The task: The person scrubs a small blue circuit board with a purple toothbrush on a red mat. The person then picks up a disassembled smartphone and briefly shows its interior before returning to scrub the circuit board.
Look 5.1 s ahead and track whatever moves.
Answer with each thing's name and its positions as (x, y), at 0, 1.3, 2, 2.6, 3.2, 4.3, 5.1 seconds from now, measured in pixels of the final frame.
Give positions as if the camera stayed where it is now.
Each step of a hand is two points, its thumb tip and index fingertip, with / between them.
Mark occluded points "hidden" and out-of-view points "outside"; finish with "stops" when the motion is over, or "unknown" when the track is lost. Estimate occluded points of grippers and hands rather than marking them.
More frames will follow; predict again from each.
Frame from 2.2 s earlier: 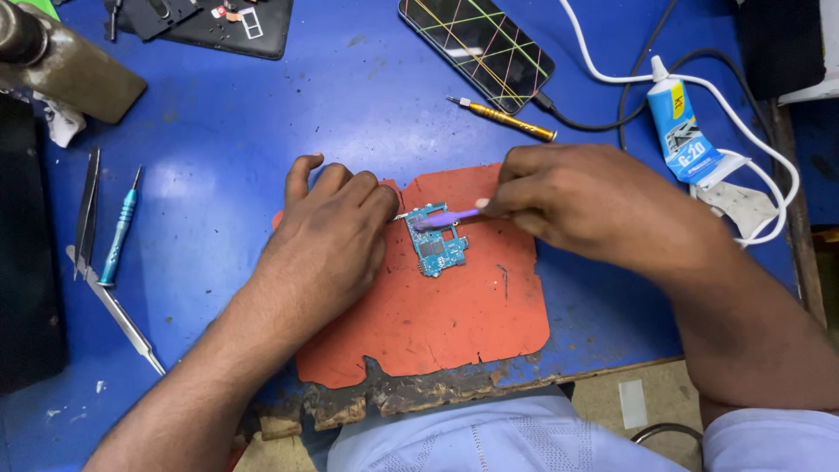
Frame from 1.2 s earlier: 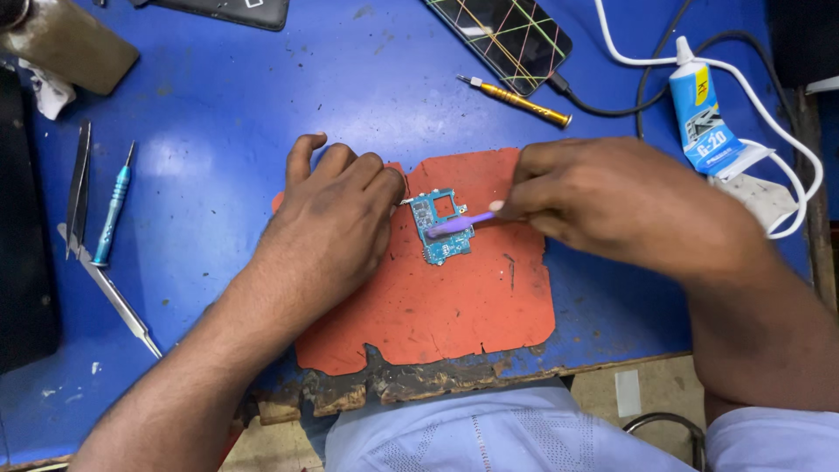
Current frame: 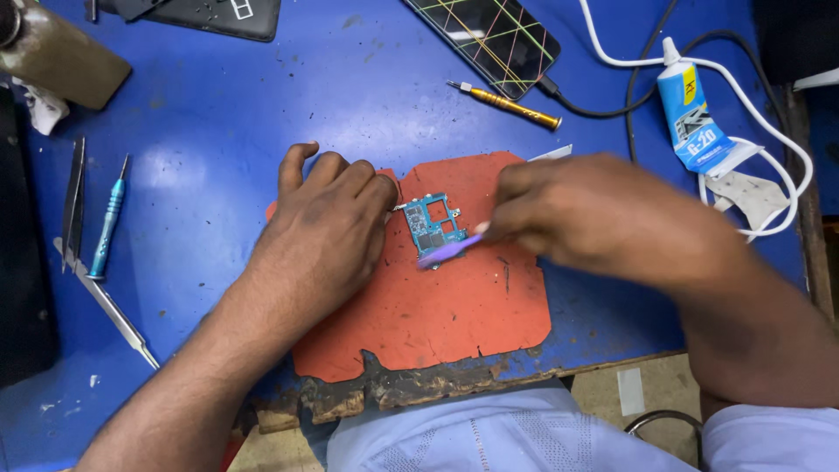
purple toothbrush: (452, 249) (442, 243) (452, 230) (449, 235) (437, 242) (440, 231) (439, 235)
right hand: (521, 249)/(476, 230) (511, 246)/(462, 230) (502, 233)/(482, 224) (508, 241)/(469, 227) (506, 244)/(466, 228) (510, 236)/(466, 223) (513, 238)/(464, 222)

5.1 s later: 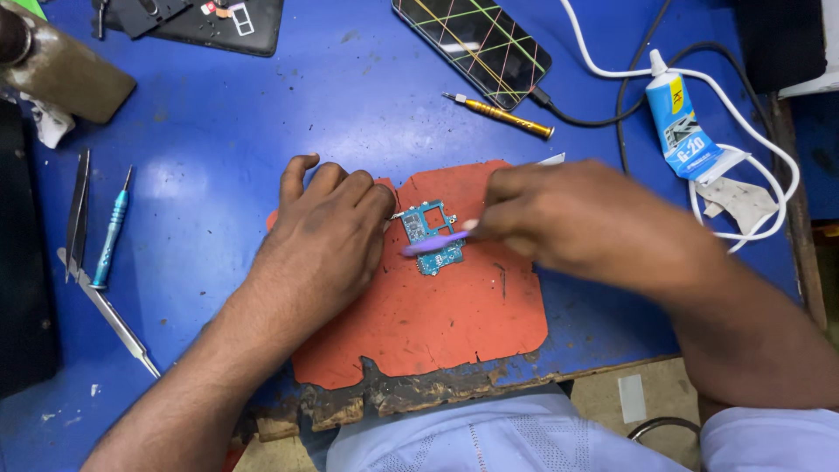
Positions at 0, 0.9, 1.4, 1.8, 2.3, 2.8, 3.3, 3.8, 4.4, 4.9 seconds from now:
purple toothbrush: (438, 243) (424, 253) (451, 240) (430, 233) (439, 217) (421, 219) (431, 210) (435, 223) (437, 234) (431, 238)
right hand: (510, 246)/(462, 230) (516, 252)/(488, 244) (498, 245)/(475, 231) (505, 240)/(475, 227) (500, 229)/(470, 211) (497, 227)/(473, 213) (497, 226)/(469, 210) (502, 233)/(476, 224) (503, 241)/(466, 229) (505, 245)/(474, 229)

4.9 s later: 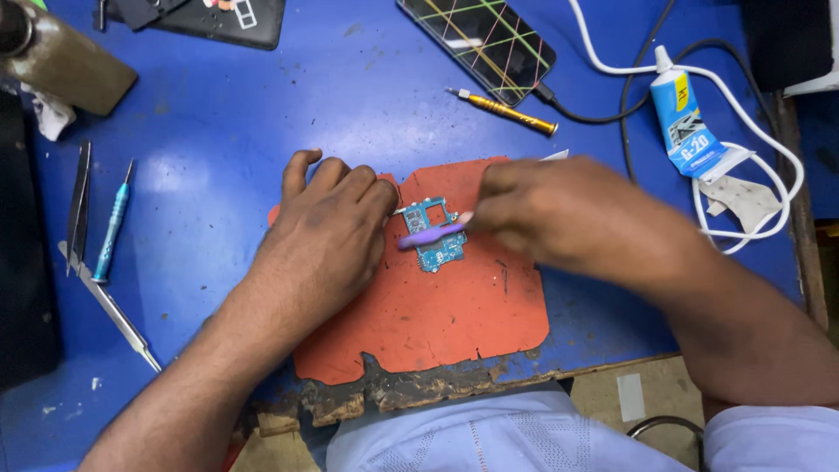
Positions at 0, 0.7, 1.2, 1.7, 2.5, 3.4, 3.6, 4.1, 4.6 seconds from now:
purple toothbrush: (434, 235) (427, 254) (459, 238) (432, 258) (460, 233) (453, 247) (436, 253) (451, 217) (423, 222)
right hand: (508, 242)/(476, 226) (511, 258)/(483, 245) (507, 241)/(482, 226) (517, 260)/(482, 244) (509, 237)/(480, 225) (527, 247)/(480, 234) (510, 256)/(476, 238) (500, 221)/(480, 206) (505, 223)/(468, 211)

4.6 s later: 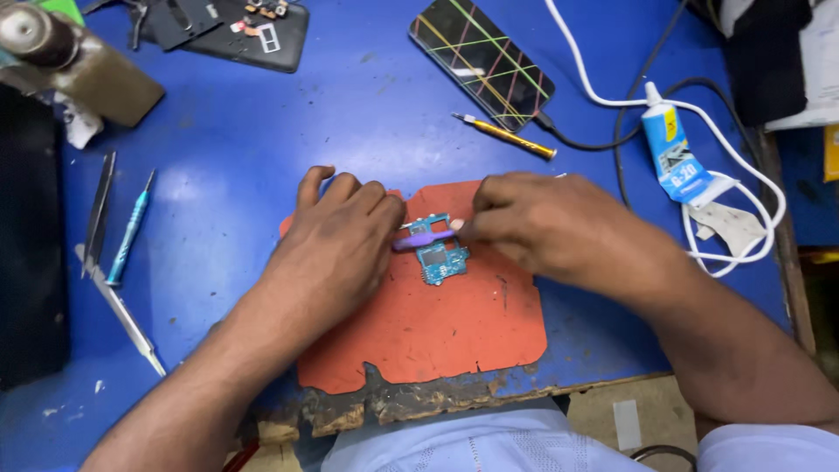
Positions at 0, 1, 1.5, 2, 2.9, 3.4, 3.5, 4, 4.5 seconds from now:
purple toothbrush: (427, 239) (450, 243) (445, 245) (461, 253) (450, 272) (441, 258) (425, 263) (454, 246) (429, 260)
right hand: (505, 241)/(470, 229) (509, 247)/(468, 233) (508, 249)/(468, 233) (514, 257)/(474, 241) (510, 268)/(476, 250) (503, 263)/(468, 246) (502, 264)/(479, 254) (501, 254)/(477, 239) (499, 262)/(464, 245)

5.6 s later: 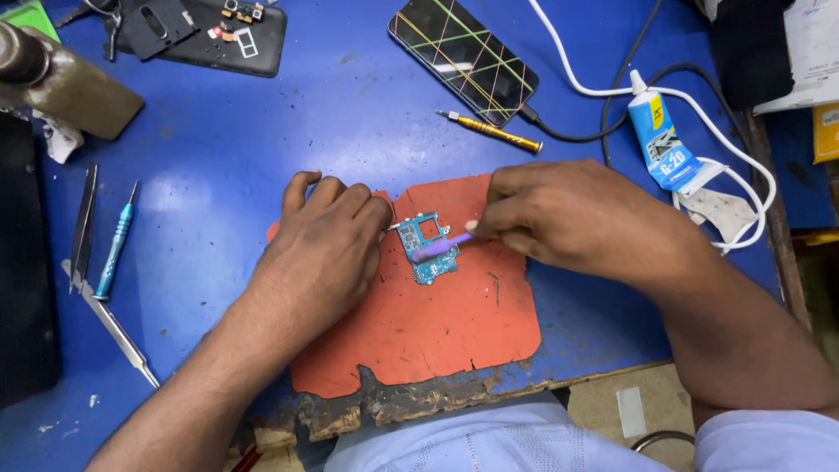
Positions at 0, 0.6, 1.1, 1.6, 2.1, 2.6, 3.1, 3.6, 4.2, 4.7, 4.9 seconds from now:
purple toothbrush: (443, 245) (441, 256) (431, 274) (455, 253) (429, 258) (414, 245) (426, 241) (428, 220) (433, 234) (420, 233) (437, 238)
right hand: (494, 252)/(467, 239) (499, 258)/(467, 245) (507, 267)/(474, 254) (507, 249)/(478, 236) (499, 261)/(466, 249) (476, 250)/(456, 237) (477, 253)/(473, 244) (490, 241)/(457, 221) (486, 247)/(458, 230) (484, 248)/(469, 239) (493, 253)/(470, 239)

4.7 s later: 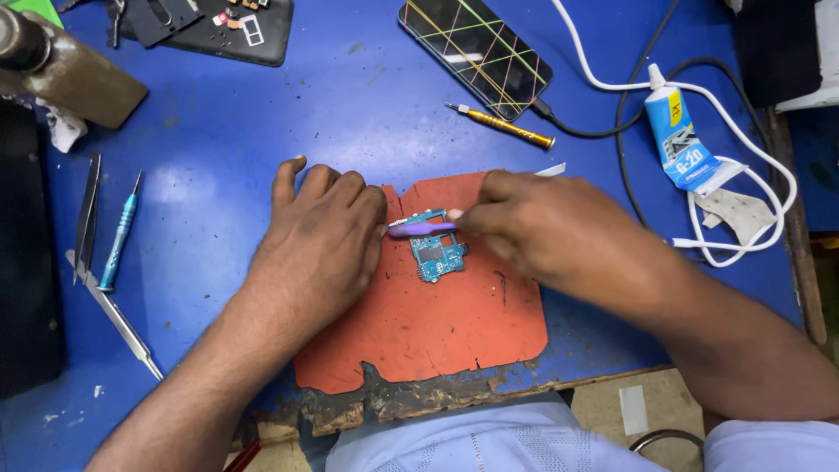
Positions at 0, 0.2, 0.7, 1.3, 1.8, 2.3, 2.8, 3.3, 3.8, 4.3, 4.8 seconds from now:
purple toothbrush: (425, 229) (442, 234) (421, 225) (419, 218) (448, 226) (429, 221) (428, 222) (445, 216) (416, 239) (441, 231) (420, 245)
right hand: (490, 245)/(475, 236) (500, 251)/(476, 236) (486, 246)/(479, 234) (478, 240)/(461, 219) (499, 236)/(473, 220) (504, 224)/(476, 213) (492, 217)/(462, 207) (495, 223)/(467, 210) (492, 247)/(467, 228) (502, 237)/(469, 223) (512, 248)/(469, 230)

